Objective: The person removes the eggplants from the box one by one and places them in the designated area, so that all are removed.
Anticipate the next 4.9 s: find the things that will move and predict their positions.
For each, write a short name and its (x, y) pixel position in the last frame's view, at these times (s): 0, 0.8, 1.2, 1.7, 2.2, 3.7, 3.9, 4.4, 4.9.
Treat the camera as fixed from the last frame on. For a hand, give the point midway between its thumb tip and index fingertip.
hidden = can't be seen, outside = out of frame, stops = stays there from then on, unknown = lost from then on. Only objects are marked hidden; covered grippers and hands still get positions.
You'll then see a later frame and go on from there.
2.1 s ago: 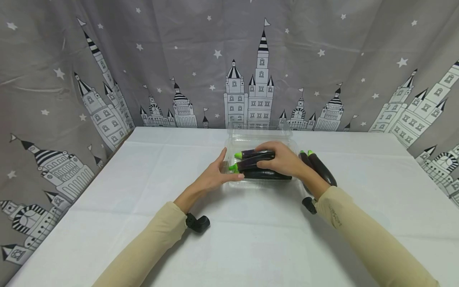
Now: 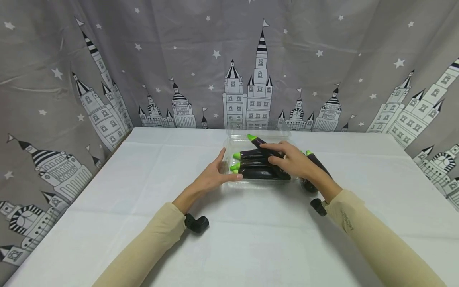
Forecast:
dark purple eggplant with green stem: (270, 153) (277, 151) (279, 150) (282, 150) (294, 152) (335, 166) (335, 169) stops
right hand: (256, 151) (266, 146) (267, 147) (270, 148) (282, 149) (323, 161) stops

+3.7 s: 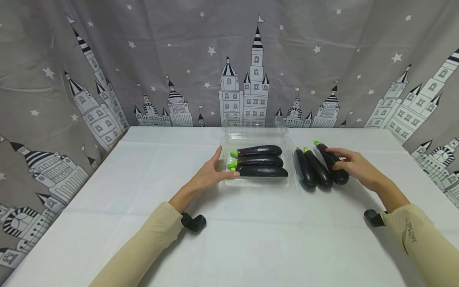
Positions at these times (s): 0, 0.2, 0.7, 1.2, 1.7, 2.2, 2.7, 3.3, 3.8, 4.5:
right hand: (320, 158) (320, 160) (318, 162) (319, 161) (322, 164) (322, 164) (323, 161) (325, 156) (321, 152) (291, 159)

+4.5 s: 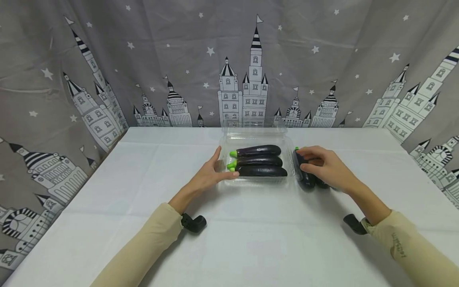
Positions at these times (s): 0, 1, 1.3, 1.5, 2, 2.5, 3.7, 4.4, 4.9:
dark purple eggplant with green stem: (259, 171) (259, 171) (259, 171) (259, 171) (256, 171) (256, 170) (256, 162) (264, 152) (269, 150)
right hand: (290, 159) (261, 163) (253, 165) (251, 165) (247, 167) (247, 168) (249, 160) (252, 152) (256, 149)

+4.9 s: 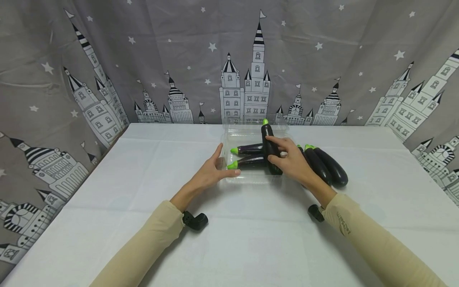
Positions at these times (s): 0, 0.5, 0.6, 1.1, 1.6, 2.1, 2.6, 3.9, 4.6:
dark purple eggplant with green stem: (270, 147) (272, 147) (272, 147) (274, 148) (274, 149) (277, 151) (285, 153) (338, 158) (352, 159)
right hand: (258, 147) (260, 143) (261, 143) (262, 140) (263, 140) (265, 142) (273, 144) (325, 147) (338, 148)

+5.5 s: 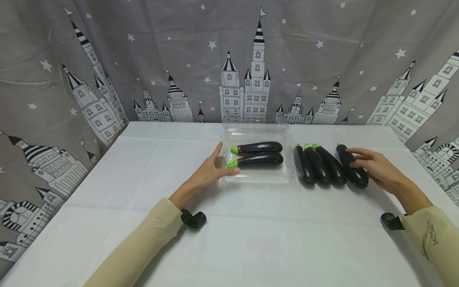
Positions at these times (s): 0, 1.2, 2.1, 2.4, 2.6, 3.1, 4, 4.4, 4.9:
right hand: (337, 156) (335, 159) (337, 157) (339, 154) (340, 153) (329, 151) (302, 150) (284, 149) (262, 154)

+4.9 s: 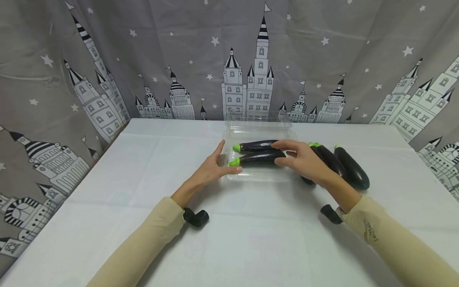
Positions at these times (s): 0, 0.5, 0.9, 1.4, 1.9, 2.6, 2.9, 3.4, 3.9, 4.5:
dark purple eggplant with green stem: (260, 158) (260, 158) (259, 159) (258, 163) (258, 163) (258, 164) (257, 162) (262, 152) (267, 149) (269, 148)
right hand: (265, 153) (257, 154) (254, 155) (253, 159) (250, 160) (250, 163) (251, 161) (251, 153) (255, 148) (255, 147)

